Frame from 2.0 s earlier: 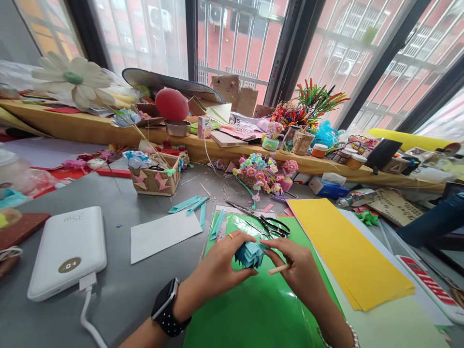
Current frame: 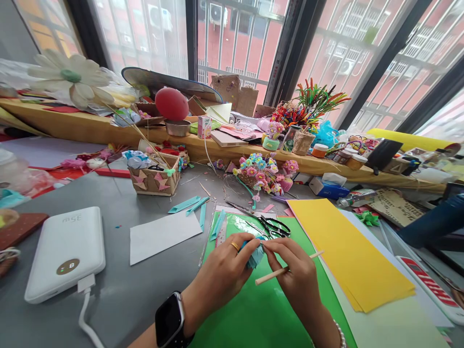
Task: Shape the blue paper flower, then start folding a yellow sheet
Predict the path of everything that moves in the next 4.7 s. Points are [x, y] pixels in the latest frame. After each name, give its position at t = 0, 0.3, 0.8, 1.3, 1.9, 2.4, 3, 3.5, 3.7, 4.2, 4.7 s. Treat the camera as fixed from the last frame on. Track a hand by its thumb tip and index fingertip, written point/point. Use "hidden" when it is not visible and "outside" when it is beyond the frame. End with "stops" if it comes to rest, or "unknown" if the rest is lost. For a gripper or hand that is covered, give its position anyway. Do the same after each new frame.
blue paper flower: [253, 254] [254, 248] [254, 251] [249, 271] [245, 281] [247, 282] [247, 276] [247, 271] [251, 254] stops
thin wooden stick: [289, 268] [299, 269] [299, 272] [289, 274] [283, 276] [284, 275] [282, 273] [283, 272] [289, 271] [290, 270] [286, 271]
left hand: [244, 260]/[261, 245] [244, 255]/[261, 242] [251, 260]/[263, 241] [255, 255]/[255, 258] [253, 264]/[246, 266] [254, 264]/[250, 267] [251, 260]/[249, 266] [255, 257]/[252, 254] [258, 274]/[256, 243] stops
right hand: [269, 249]/[260, 246] [275, 248]/[268, 244] [277, 250]/[269, 239] [264, 257]/[261, 261] [257, 265]/[258, 268] [258, 263]/[259, 271] [259, 261]/[259, 268] [261, 257]/[257, 262] [267, 250]/[265, 256] [267, 251]/[260, 246] [270, 252]/[259, 246]

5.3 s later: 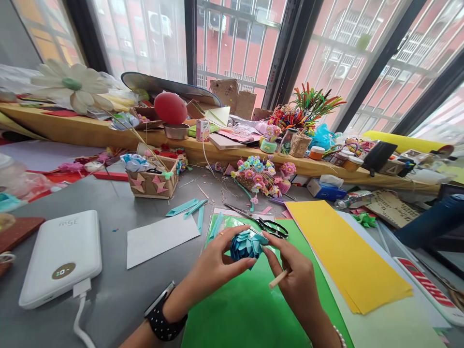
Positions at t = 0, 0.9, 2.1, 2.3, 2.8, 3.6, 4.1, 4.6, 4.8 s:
blue paper flower: [247, 246] [242, 252] [249, 245] [249, 246] [251, 242] [252, 247] [253, 252] [242, 235] [241, 236]
thin wooden stick: [286, 273] [287, 277] [289, 276] [289, 278] [286, 275] [281, 278] [285, 278] [298, 270] [293, 254]
left hand: [255, 259]/[251, 229] [246, 236]/[244, 234] [252, 251]/[249, 238] [253, 256]/[249, 236] [252, 252]/[247, 222] [251, 264]/[256, 233] [258, 269]/[259, 237] [249, 252]/[241, 224] [248, 250]/[240, 224]
right hand: [268, 250]/[261, 234] [262, 261]/[254, 250] [260, 260]/[262, 262] [260, 261]/[263, 266] [265, 253]/[264, 259] [256, 258]/[259, 265] [258, 259]/[267, 266] [277, 250]/[274, 261] [284, 247]/[276, 231]

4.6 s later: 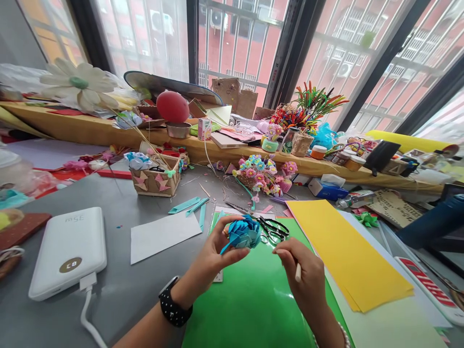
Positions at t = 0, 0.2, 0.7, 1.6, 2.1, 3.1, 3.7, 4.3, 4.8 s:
blue paper flower: [244, 233] [242, 234] [240, 231] [252, 243] [260, 238] [254, 250] [253, 248] [251, 248] [250, 251]
thin wooden stick: [299, 268] [294, 253] [280, 256] [280, 261] [295, 259] [293, 262] [286, 262] [284, 267] [285, 266]
left hand: [250, 250]/[242, 222] [249, 248]/[241, 222] [247, 244]/[240, 221] [261, 260]/[257, 230] [249, 254]/[255, 247] [250, 252]/[250, 260] [250, 252]/[253, 256] [252, 260]/[256, 264] [254, 258]/[257, 263]
right hand: [278, 249]/[275, 259] [284, 245]/[276, 229] [272, 255]/[262, 245] [262, 258]/[260, 261] [264, 251]/[258, 252] [259, 256]/[251, 253] [259, 252]/[251, 254] [256, 259]/[261, 267] [256, 256]/[259, 271]

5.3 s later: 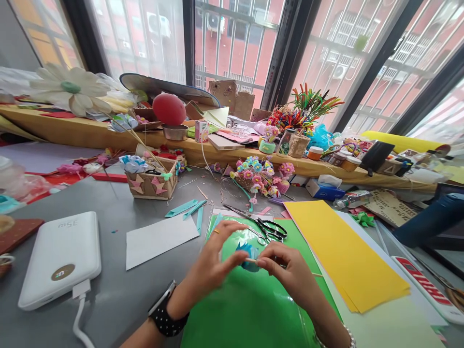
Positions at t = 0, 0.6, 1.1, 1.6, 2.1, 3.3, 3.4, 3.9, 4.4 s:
blue paper flower: [249, 256] [242, 255] [243, 253] [237, 253] [233, 253] [233, 257] [233, 257] [232, 259] [234, 263]
thin wooden stick: [283, 268] [271, 267] [270, 266] [266, 268] [270, 269] [267, 267] [267, 268] [269, 283] [270, 284]
left hand: [247, 249]/[249, 231] [252, 249]/[255, 243] [248, 248]/[254, 240] [235, 234]/[245, 226] [236, 237]/[236, 231] [237, 241]/[237, 239] [237, 242]/[238, 239] [236, 236]/[238, 236] [248, 247]/[245, 251]
right hand: [255, 259]/[259, 270] [251, 270]/[251, 275] [254, 265]/[255, 274] [248, 270]/[247, 275] [243, 271]/[240, 270] [243, 272]/[242, 275] [243, 271]/[242, 275] [244, 274]/[243, 269] [249, 267]/[245, 277]

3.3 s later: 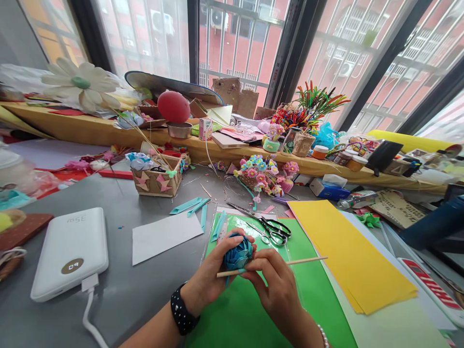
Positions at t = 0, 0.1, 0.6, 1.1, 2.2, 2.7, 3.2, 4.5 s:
blue paper flower: [238, 255] [238, 255] [237, 256] [239, 261] [242, 269] [247, 258] [246, 234] [255, 241]
thin wooden stick: [272, 266] [272, 267] [275, 282] [275, 282] [276, 270] [281, 262] [295, 262] [294, 264]
left hand: [242, 239]/[242, 237] [242, 240]/[242, 237] [240, 234]/[242, 234] [253, 245]/[250, 249] [249, 234]/[259, 266] [245, 229]/[259, 246] [241, 228]/[245, 217] [253, 250]/[254, 241]
right hand: [248, 269]/[247, 273] [248, 269]/[247, 273] [249, 272]/[248, 267] [254, 265]/[250, 275] [244, 283]/[244, 247] [254, 268]/[254, 237] [266, 252]/[263, 248] [270, 249]/[269, 255]

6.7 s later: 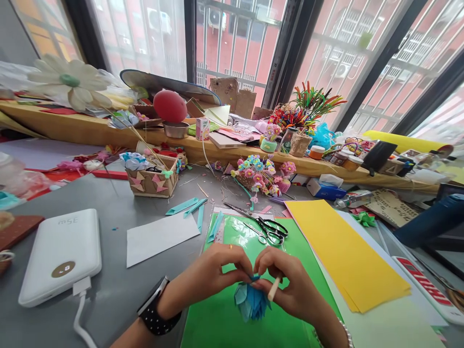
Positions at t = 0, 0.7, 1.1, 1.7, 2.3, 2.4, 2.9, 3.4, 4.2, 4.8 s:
blue paper flower: [252, 299] [252, 301] [252, 283] [251, 272] [249, 273] [249, 272] [249, 271] [250, 271] [251, 260] [244, 261]
thin wooden stick: [278, 278] [284, 281] [284, 276] [283, 270] [280, 273] [280, 273] [279, 273] [282, 276] [296, 273] [288, 265]
left hand: [253, 278]/[252, 283] [254, 278]/[253, 279] [247, 266]/[247, 273] [245, 260]/[250, 265] [243, 260]/[247, 266] [244, 259]/[247, 268] [243, 260]/[248, 264] [244, 259]/[250, 263] [257, 286]/[256, 237] [249, 277]/[254, 252]
right hand: [254, 284]/[260, 280] [258, 277]/[259, 279] [260, 267]/[257, 270] [261, 264]/[254, 259] [259, 264]/[251, 264] [259, 263]/[251, 264] [259, 263]/[250, 264] [259, 264]/[252, 263] [271, 256]/[265, 256] [265, 257]/[257, 254]

